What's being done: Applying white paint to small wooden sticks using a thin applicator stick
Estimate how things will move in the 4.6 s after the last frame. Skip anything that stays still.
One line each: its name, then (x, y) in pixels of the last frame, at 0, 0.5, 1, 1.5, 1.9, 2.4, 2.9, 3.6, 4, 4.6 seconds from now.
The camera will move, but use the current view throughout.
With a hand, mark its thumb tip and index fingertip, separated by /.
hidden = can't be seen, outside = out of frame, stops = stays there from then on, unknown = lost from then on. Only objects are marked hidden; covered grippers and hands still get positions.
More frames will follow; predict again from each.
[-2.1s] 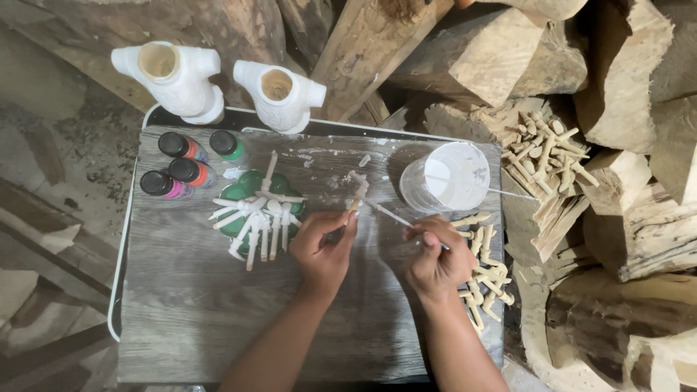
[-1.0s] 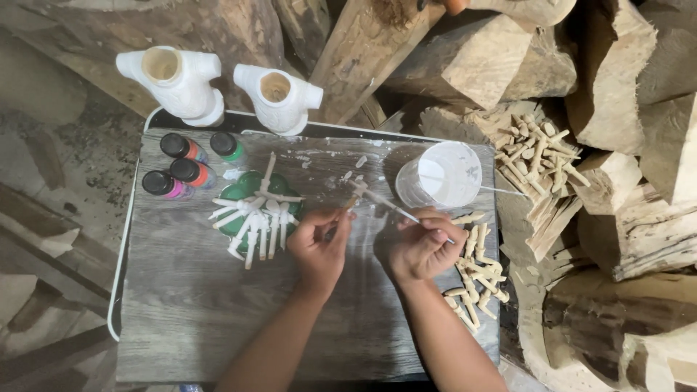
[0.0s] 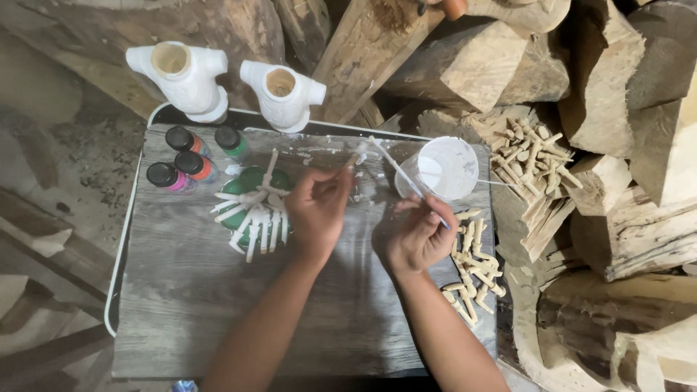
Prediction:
small bent wooden stick: (357, 155) (368, 164) (363, 160) stops
thin white paint applicator stick: (411, 183) (418, 187) (410, 196) (402, 194) stops
right hand: (440, 218)/(431, 206) (451, 216)/(437, 199) (442, 224)/(428, 211) (428, 217)/(416, 207) (421, 213)/(409, 205) (425, 212)/(413, 204) stops

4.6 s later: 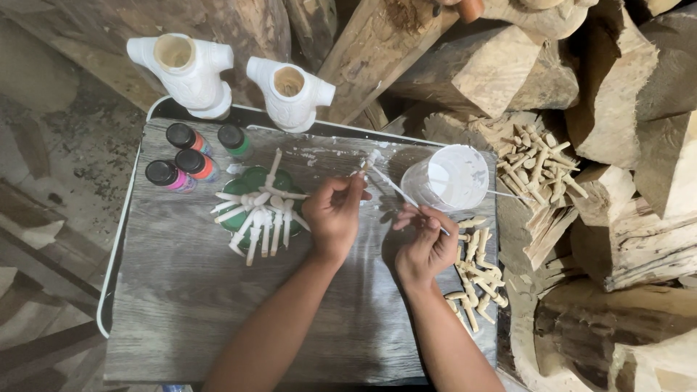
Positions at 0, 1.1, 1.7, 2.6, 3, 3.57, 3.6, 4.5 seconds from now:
left hand: (362, 177)/(361, 186) (361, 176)/(359, 181) (363, 176)/(356, 174) (369, 175)/(360, 170) (369, 176)/(362, 169) (360, 176)/(356, 165) stops
right hand: (438, 222)/(423, 212) (434, 225)/(418, 213) (436, 229)/(419, 215) (450, 224)/(434, 211) (453, 227)/(437, 215) (440, 232)/(425, 219) (441, 232)/(427, 219) (450, 228)/(434, 215)

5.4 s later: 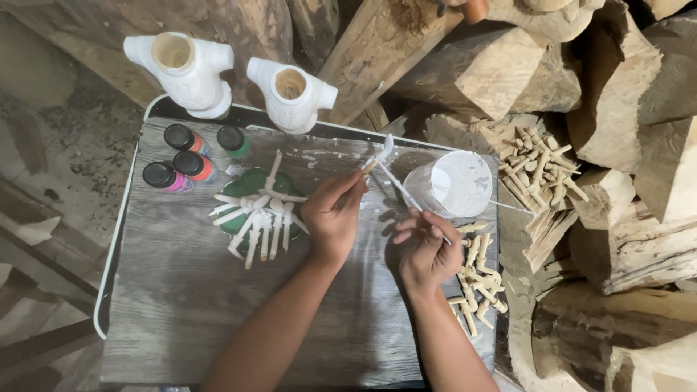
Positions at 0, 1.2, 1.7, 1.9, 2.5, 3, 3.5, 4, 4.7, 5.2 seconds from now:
right hand: (441, 230)/(425, 217) (436, 233)/(422, 220) (439, 231)/(426, 217) (443, 232)/(428, 216) (438, 232)/(423, 220) (447, 231)/(433, 219) (442, 232)/(429, 219) (450, 234)/(435, 222) stops

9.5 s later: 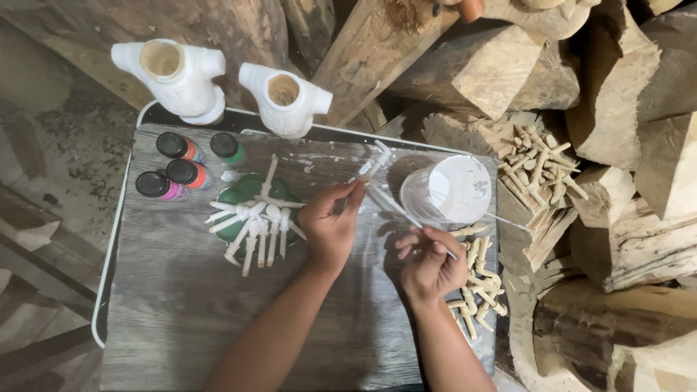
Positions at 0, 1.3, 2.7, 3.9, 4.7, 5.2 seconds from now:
thin white paint applicator stick: (415, 221) (418, 216) (416, 218) (425, 210) (420, 213) (414, 216)

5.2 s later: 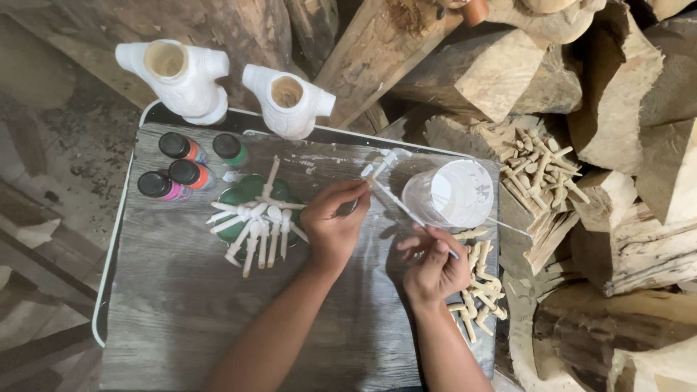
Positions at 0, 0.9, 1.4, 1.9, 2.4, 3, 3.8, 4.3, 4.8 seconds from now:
thin white paint applicator stick: (416, 218) (416, 218) (439, 231) (481, 228) (471, 217) (490, 228) (492, 219) (493, 221) (501, 226)
right hand: (449, 244)/(434, 233) (449, 245)/(433, 234) (474, 274)/(459, 255) (496, 245)/(494, 235) (478, 220)/(477, 214) (516, 246)/(509, 238) (508, 241)/(504, 231) (515, 245)/(510, 234) (537, 262)/(527, 247)

